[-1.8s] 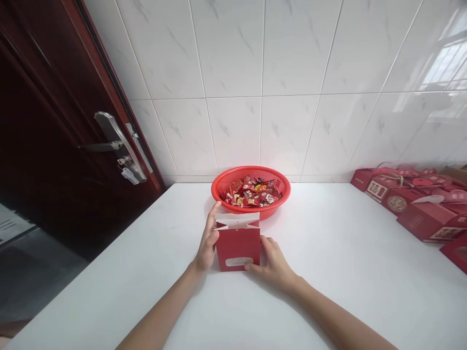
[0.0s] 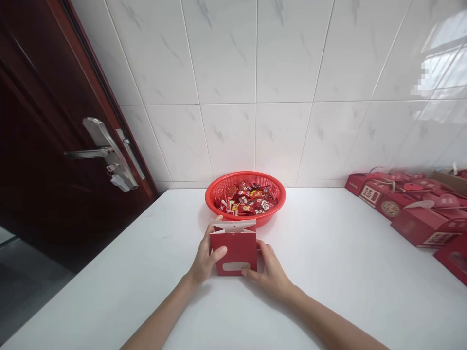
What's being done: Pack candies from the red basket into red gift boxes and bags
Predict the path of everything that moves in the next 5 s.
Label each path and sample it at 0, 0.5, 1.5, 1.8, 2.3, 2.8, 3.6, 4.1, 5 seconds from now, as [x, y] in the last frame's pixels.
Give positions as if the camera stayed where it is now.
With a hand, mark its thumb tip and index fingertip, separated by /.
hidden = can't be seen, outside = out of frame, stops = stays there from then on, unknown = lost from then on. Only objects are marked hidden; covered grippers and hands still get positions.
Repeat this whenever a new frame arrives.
handful of red wrapped candies: hidden hidden [243, 198] [242, 190] [240, 188] [240, 195] [259, 183] [274, 184] [271, 186]
left hand: [226, 243]/[221, 214] [205, 213]/[213, 205] [247, 207]/[240, 205] [249, 193]/[241, 196] [248, 191]/[239, 195] [245, 192]/[236, 197] [259, 188]/[256, 190] [265, 200]/[263, 196] [264, 180]/[259, 183]
right hand: [245, 270]/[246, 245] [247, 274]/[246, 244] [247, 271]/[248, 243] [248, 270]/[248, 243] [246, 272]/[248, 242] [245, 272]/[248, 242] [259, 183]/[264, 181] [274, 176]/[276, 179] [271, 179]/[270, 177]

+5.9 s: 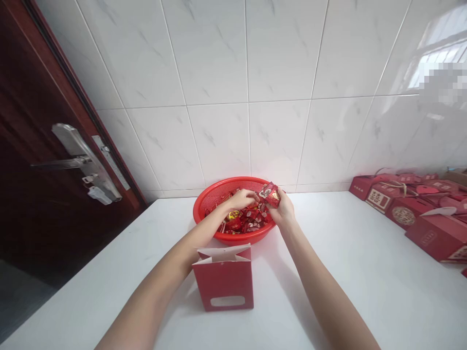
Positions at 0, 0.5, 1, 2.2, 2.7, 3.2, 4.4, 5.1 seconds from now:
left hand: [261, 204]/[262, 200] [254, 216]/[260, 210] [247, 206]/[247, 206] [262, 227]/[258, 224] [256, 205]/[262, 197] [263, 225]/[266, 223] [257, 191]/[257, 184] [262, 190]/[260, 186]

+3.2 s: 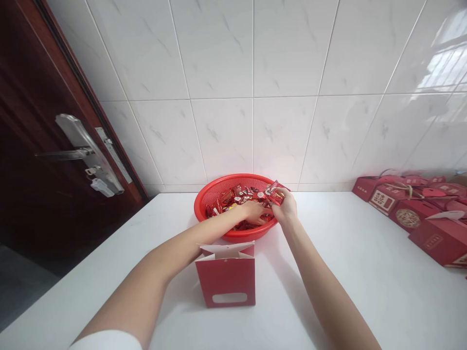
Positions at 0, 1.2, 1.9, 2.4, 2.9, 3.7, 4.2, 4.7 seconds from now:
left hand: [263, 223]/[267, 221] [259, 189]/[259, 181] [264, 187]/[262, 183] [265, 189]/[263, 186] [266, 186]/[263, 187] [269, 190]/[259, 192] [261, 185]/[261, 188] [249, 221]/[250, 220]
right hand: [274, 189]/[279, 188] [273, 186]/[277, 187] [273, 187]/[275, 184] stops

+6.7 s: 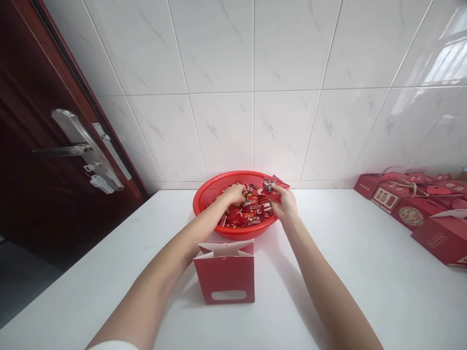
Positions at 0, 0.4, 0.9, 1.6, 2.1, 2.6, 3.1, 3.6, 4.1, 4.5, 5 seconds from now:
handful of red wrapped candies: [274, 189] [274, 189] [275, 188] [274, 188] [273, 188] [272, 188] [271, 188] [271, 187] [268, 188] [257, 190] [244, 193]
left hand: [248, 198]/[245, 195] [245, 190]/[252, 189] [221, 200]/[227, 197] [235, 198]/[238, 192] [237, 196]/[237, 188] [240, 194]/[241, 187] [220, 209]/[227, 209] [226, 219]/[231, 216] [245, 206]/[235, 205] [243, 193]/[237, 190] [226, 201]/[222, 198]
right hand: [270, 185]/[274, 180] [269, 184]/[274, 182] [268, 184]/[274, 181] [267, 184]/[273, 181] [267, 185]/[272, 182] [265, 185]/[269, 181] [265, 186]/[268, 182] [264, 186]/[268, 183] [263, 186]/[267, 182] [254, 188]/[257, 184] [240, 196]/[243, 187]

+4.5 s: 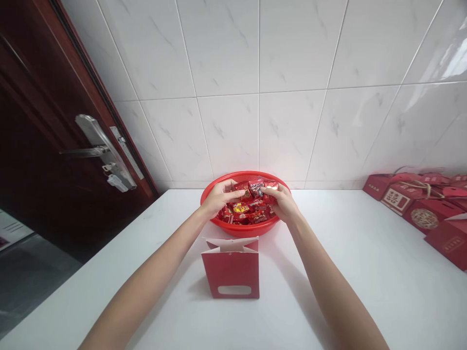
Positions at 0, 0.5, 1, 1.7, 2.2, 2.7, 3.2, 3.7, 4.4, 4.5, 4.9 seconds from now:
red paper gift bag with window: [232, 270] [232, 270] [235, 266] [246, 271] stops
handful of red wrapped candies: [263, 189] [249, 191] [247, 206] [241, 214] [245, 224] [243, 237] [243, 230] [243, 220] [250, 225] [253, 218] [237, 226]
left hand: [248, 192]/[243, 189] [233, 199]/[228, 196] [221, 244]/[225, 255] [229, 256]/[241, 234] [233, 268]/[249, 232] [230, 277]/[245, 238] [229, 276]/[245, 239] [231, 273]/[245, 232] [229, 269]/[245, 230] [229, 269]/[243, 231] [229, 268]/[244, 237]
right hand: [259, 187]/[263, 183] [245, 194]/[249, 186] [245, 209]/[246, 196] [240, 215]/[236, 207] [249, 226]/[237, 221] [259, 236]/[245, 239] [253, 235]/[241, 236] [241, 228]/[230, 225] [244, 230]/[231, 237] [245, 222]/[232, 229] [237, 224]/[231, 222]

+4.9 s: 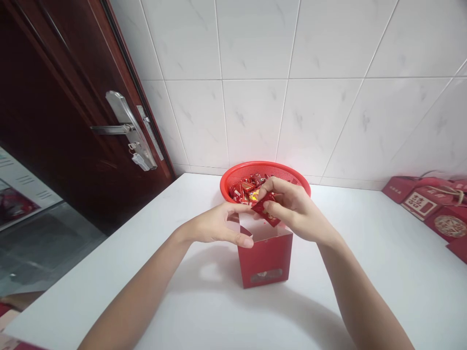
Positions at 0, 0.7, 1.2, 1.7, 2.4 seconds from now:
red paper gift bag with window: [264, 255] [264, 256] [265, 256] [264, 250] [264, 235]
handful of red wrapped candies: [267, 209] [267, 233] [265, 240] [265, 271] [266, 258]
left hand: [256, 247]/[267, 221] [255, 250]/[271, 218] [253, 250]/[269, 219] [253, 229]/[267, 211] [243, 197]/[247, 178]
right hand: [266, 207]/[262, 205] [276, 220]/[266, 233] [277, 236]/[265, 246] [270, 225]/[261, 228] [273, 208]/[274, 205]

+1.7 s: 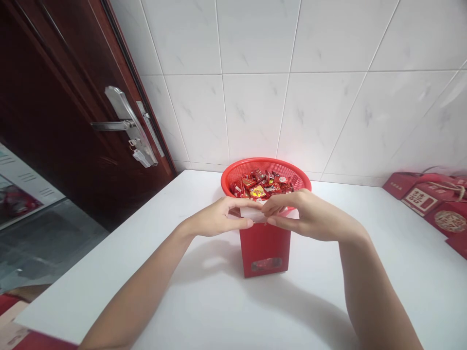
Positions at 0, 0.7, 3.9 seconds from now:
red paper gift bag with window: [265, 244] [265, 230] hidden
handful of red wrapped candies: [266, 263] [267, 251] hidden
left hand: [254, 224]/[268, 206] [244, 192]/[248, 174] unknown
right hand: [271, 220]/[262, 222] [274, 202]/[275, 200] unknown

